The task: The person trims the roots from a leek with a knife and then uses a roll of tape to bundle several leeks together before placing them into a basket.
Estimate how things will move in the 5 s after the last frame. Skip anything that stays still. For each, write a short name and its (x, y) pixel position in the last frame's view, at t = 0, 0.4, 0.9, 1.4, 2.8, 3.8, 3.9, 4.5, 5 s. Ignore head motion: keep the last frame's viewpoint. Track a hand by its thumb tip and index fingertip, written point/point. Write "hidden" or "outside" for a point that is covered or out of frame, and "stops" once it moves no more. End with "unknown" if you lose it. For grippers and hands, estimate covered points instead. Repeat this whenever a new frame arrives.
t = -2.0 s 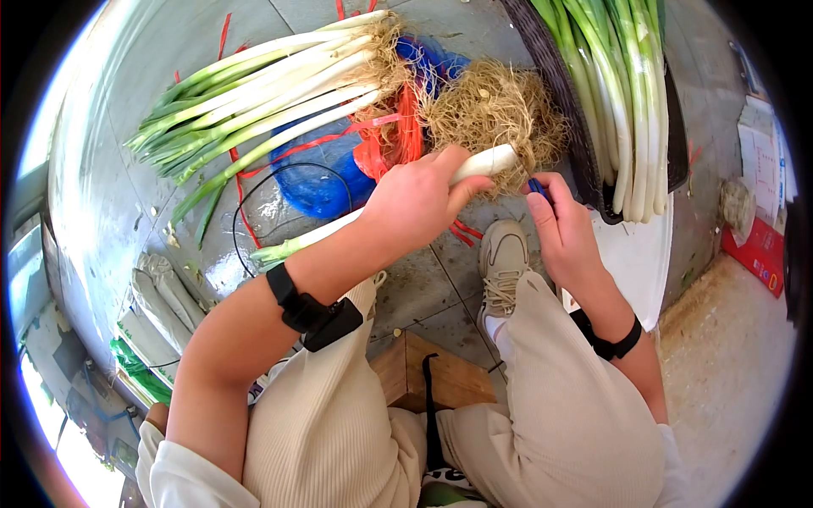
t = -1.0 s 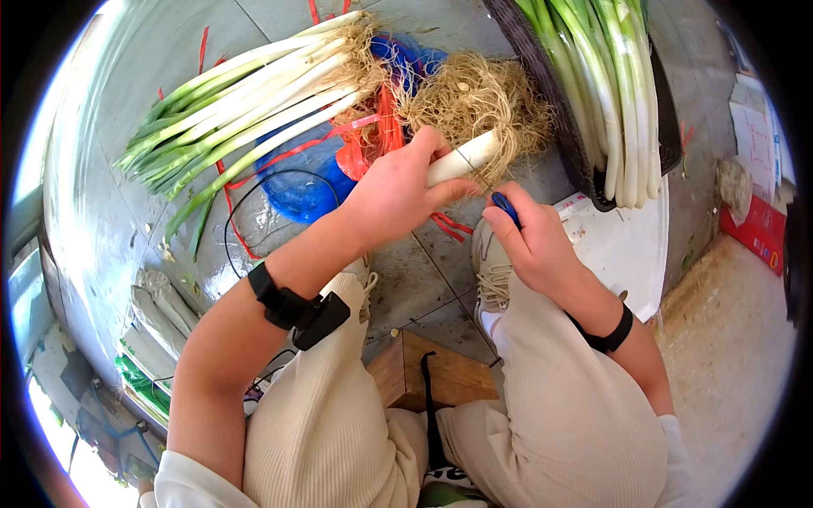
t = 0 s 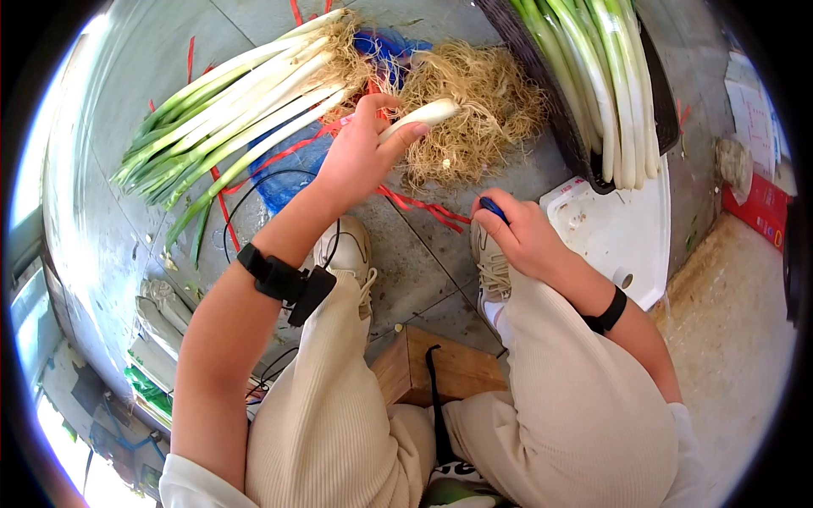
thick leek: (387, 135) (420, 143) (425, 159) (424, 159) (418, 159) (417, 161) (418, 158) (438, 152) (420, 167)
blue-handled knife: (484, 202) (487, 176) (512, 169) (512, 169) (509, 170) hidden hidden hidden (508, 158)
left hand: (416, 126)/(394, 108) (439, 140)/(428, 144) (448, 153)/(435, 162) (447, 153)/(430, 165) (444, 154)/(426, 163) (453, 165)/(428, 158) (453, 165)/(427, 158) (473, 175)/(444, 152) (430, 164)/(422, 161)
right hand: (480, 210)/(480, 209) (488, 178)/(484, 191) (508, 170)/(510, 183) (504, 171)/(510, 183) (501, 174)/(508, 188) (497, 166)/(494, 201) (498, 164)/(494, 198) (508, 129)/(504, 173) (507, 161)/(521, 181)

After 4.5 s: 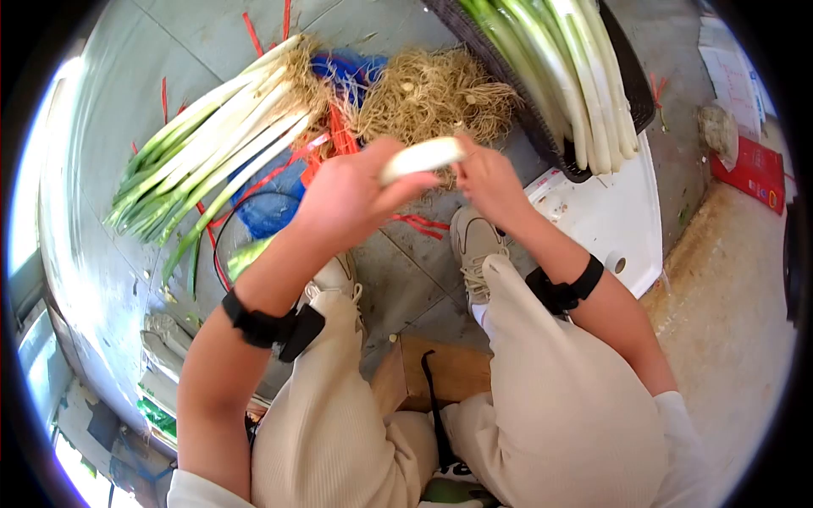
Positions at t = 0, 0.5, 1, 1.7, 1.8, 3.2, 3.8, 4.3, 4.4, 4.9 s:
thick leek: (391, 168) (372, 187) (372, 189) (366, 180) (376, 184) (217, 112) (238, 152) (277, 138) (271, 140) (245, 138)
slender leek: hidden hidden hidden hidden hidden hidden (260, 141) (288, 116) (284, 119) (269, 104)
blue-handled knife: hidden (475, 160) (501, 167) (498, 172) (500, 173) (586, 236) stops
roll of clear tape: (615, 262) (615, 262) (615, 262) (615, 262) (615, 262) (615, 262) (615, 262) (617, 262) (615, 262) (630, 223)
left hand: (428, 186)/(399, 166) (377, 183)/(375, 179) (382, 181)/(367, 187) (412, 192)/(396, 174) (415, 218)/(401, 176) (234, 115)/(223, 96) (341, 171)/(367, 130) (342, 166)/(363, 152) (343, 172)/(356, 163) (342, 180)/(357, 162)
right hand: (465, 132)/(468, 176) (465, 166)/(485, 182) (490, 170)/(502, 189) (488, 174)/(504, 194) (490, 175)/(505, 194) (582, 243)/(591, 237) (612, 241)/(617, 231) (612, 265)/(620, 262) (608, 264)/(617, 265) (622, 227)/(630, 226)

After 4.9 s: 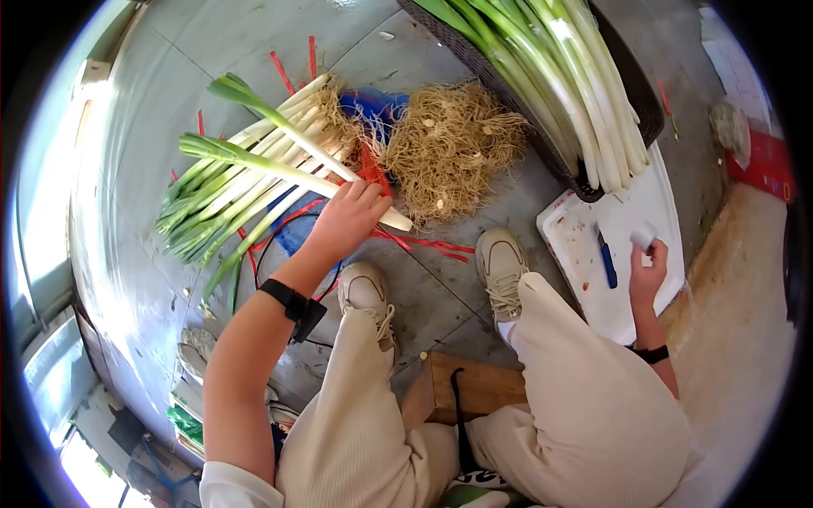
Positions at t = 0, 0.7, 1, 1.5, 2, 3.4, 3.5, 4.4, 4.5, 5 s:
roll of clear tape: (643, 236) (501, 217) (520, 212) (527, 197) (515, 190) (515, 188) (513, 187) (504, 200) (495, 205) (512, 186)
left hand: (374, 211)/(386, 195) (484, 254)/(491, 190) (491, 242)/(500, 188) (480, 231)/(493, 189) (479, 211)/(487, 176) (474, 179)/(464, 173) (471, 179)/(463, 174) (493, 244)/(492, 238) (492, 251)/(493, 242) (436, 247)/(414, 252)
right hand: (636, 241)/(644, 239) (515, 244)/(508, 235) (521, 237)/(516, 229) (512, 231)/(515, 209) (500, 221)/(498, 197) (492, 216)/(500, 191) (491, 216)/(500, 191) (486, 228)/(484, 195) (481, 234)/(474, 199) (485, 222)/(490, 186)

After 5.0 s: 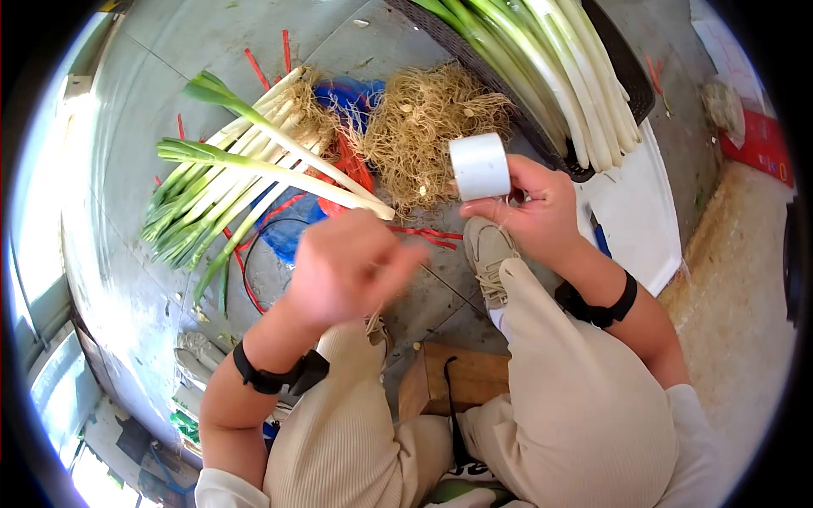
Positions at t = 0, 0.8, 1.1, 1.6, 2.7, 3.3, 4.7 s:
thick leek: (271, 170) (265, 177) (257, 180) (284, 165) (405, 142) (453, 154) (455, 166)
slender leek: (286, 141) (286, 141) (286, 141) (289, 147) (425, 142) (468, 155) (471, 167)
roll of clear tape: (480, 166) (486, 175) (486, 176) (483, 176) (483, 53) (498, 51) (473, 46)
left hand: (412, 237)/(389, 244) (278, 166)/(283, 170) (258, 151)/(258, 162) (279, 134)/(285, 149) (423, 120)/(416, 121) (486, 175)/(461, 143) (491, 183)/(473, 139)
right hand: (464, 207)/(468, 169) (472, 212)/(474, 176) (471, 212)/(473, 173) (471, 210)/(471, 172) (483, 70)/(470, 46) (485, 57)/(480, 45) (454, 67)/(456, 58)

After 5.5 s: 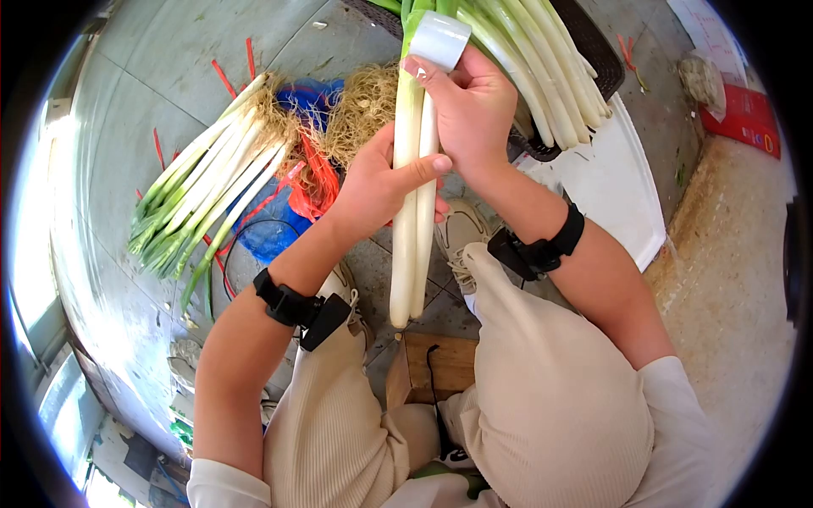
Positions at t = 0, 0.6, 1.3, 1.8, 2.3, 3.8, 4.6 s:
thick leek: (406, 142) (450, 106) (485, 134) (502, 156) (504, 154) (504, 143) (512, 147)
slender leek: (428, 142) (471, 112) (501, 144) (515, 169) (517, 164) (523, 148) (528, 155)
roll of clear tape: (438, 41) (521, 33) (580, 109) (555, 178) (560, 174) (570, 171) (588, 168)
left hand: (446, 153)/(430, 138) (473, 154)/(464, 138) (512, 170)/(490, 128) (510, 191)/(495, 143) (528, 178)/(494, 148) (529, 155)/(510, 171) (531, 157)/(507, 173)
right hand: (407, 62)/(415, 50) (493, 48)/(491, 33) (569, 120)/(567, 101) (551, 178)/(551, 178) (552, 174)/(556, 179) (550, 190)/(568, 186) (579, 158)/(580, 165)

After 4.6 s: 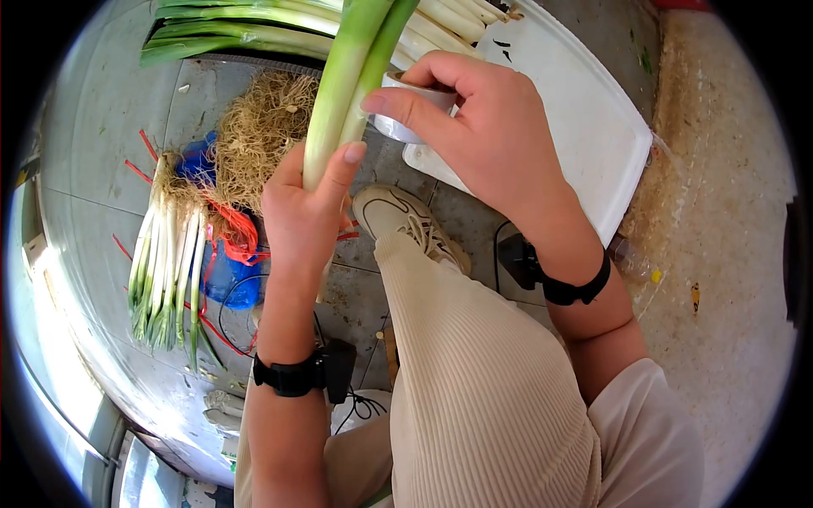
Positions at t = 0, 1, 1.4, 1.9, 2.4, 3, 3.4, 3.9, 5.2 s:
thick leek: (324, 133) (306, 134) (297, 137) (307, 128) (326, 115) (273, 132) (257, 131) (249, 131) (337, 140)
slender leek: (352, 130) (334, 129) (326, 136) (333, 134) (348, 128) (289, 119) hidden hidden hidden
roll of clear tape: (412, 108) (394, 83) (381, 93) (392, 21) (383, 63) (374, 109) (352, 115) (352, 120) (387, 107)
left hand: (345, 134)/(344, 160) (358, 135)/(338, 146) (359, 149)/(335, 139) (354, 170)/(341, 159) (352, 149)/(311, 92) (342, 132)/(302, 119) (321, 115)/(288, 96) (314, 104)/(286, 92) (370, 178)/(356, 145)
right hand: (371, 108)/(410, 107) (364, 91)/(394, 79) (368, 124)/(373, 88) (334, 95)/(379, 12) (316, 63)/(351, 30) (378, 143)/(379, 92) (361, 157)/(361, 108) (348, 159)/(352, 110) (356, 128)/(372, 107)

